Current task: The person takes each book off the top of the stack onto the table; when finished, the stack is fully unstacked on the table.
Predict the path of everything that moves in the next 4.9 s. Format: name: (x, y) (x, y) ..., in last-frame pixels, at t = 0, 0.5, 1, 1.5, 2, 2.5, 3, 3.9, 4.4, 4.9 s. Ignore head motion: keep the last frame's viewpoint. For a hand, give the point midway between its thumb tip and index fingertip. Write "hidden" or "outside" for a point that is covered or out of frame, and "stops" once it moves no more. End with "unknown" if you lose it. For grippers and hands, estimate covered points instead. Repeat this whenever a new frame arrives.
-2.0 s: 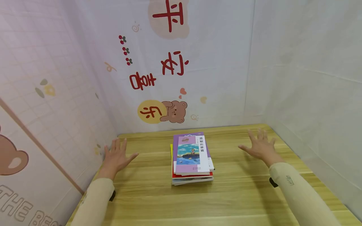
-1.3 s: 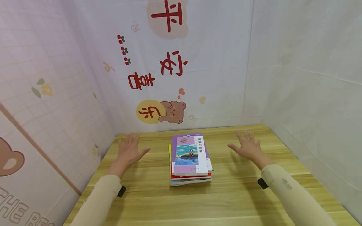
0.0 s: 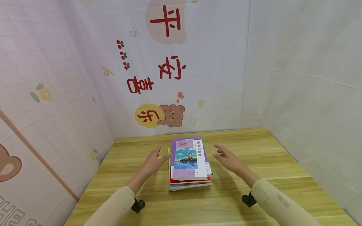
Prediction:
left hand: (164, 151) (170, 157) (174, 164) (176, 166) (176, 168) (175, 168) (175, 169) (172, 169) (168, 169) (166, 167)
right hand: (214, 150) (210, 157) (207, 161) (207, 163) stops

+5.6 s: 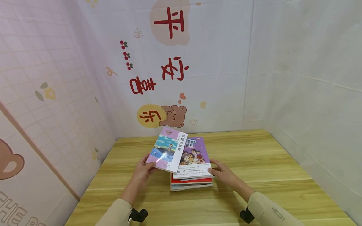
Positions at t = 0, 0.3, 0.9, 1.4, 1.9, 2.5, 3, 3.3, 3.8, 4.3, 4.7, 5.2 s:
small lilac book with sea picture: (167, 149) (156, 146) (139, 143) (132, 147) (127, 148) (128, 150) stops
left hand: (153, 160) (142, 156) (125, 151) (119, 155) (112, 155) (115, 150) (132, 148) (140, 148) (161, 154) (171, 167) (176, 170) (178, 171)

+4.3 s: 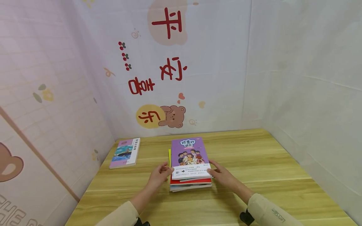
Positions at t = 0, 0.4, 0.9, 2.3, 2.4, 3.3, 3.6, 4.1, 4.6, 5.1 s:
purple book with cartoon family: (190, 158) (190, 158) (190, 159) (179, 160) (178, 159) (153, 144) (149, 143) (153, 146) (154, 148) (153, 151)
left hand: (170, 167) (175, 170) (177, 172) (160, 172) (160, 171) (135, 156) (131, 153) (137, 154) (139, 155) (137, 150)

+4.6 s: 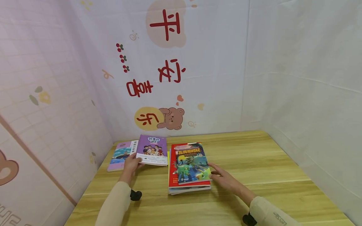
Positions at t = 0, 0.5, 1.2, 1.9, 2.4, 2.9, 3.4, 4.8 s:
green and blue adventure comic book: (192, 163) (192, 163) (192, 163) (192, 166) (187, 166) (187, 166) (186, 166) (180, 166)
left hand: (137, 158) (134, 152) (148, 157) (171, 172) (172, 175) (172, 176) (169, 176) (162, 175)
right hand: (209, 170) (209, 170) (210, 171) (209, 170) (206, 176) stops

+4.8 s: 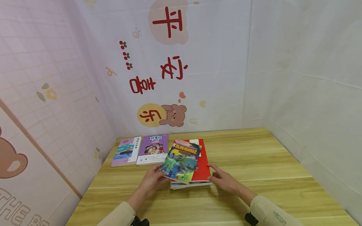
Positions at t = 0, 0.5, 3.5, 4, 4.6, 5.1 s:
green and blue adventure comic book: (181, 161) (173, 160) (111, 188) stops
left hand: (164, 170) (155, 170) (116, 179) (136, 168) (162, 166) (171, 171)

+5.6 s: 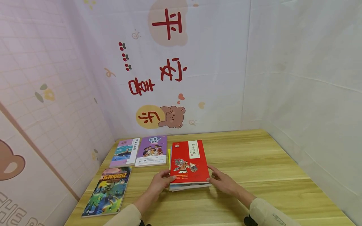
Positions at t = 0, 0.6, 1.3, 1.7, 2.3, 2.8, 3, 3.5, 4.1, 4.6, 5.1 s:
red book with white title label: (189, 162) (186, 162) (179, 164) (178, 165) (178, 163) (173, 163) (169, 163) (153, 169) (145, 186) (145, 189) (145, 190)
left hand: (173, 175) (170, 174) (161, 175) (160, 176) (159, 175) (153, 175) (149, 176) (131, 183) (122, 203) (122, 207) (130, 193)

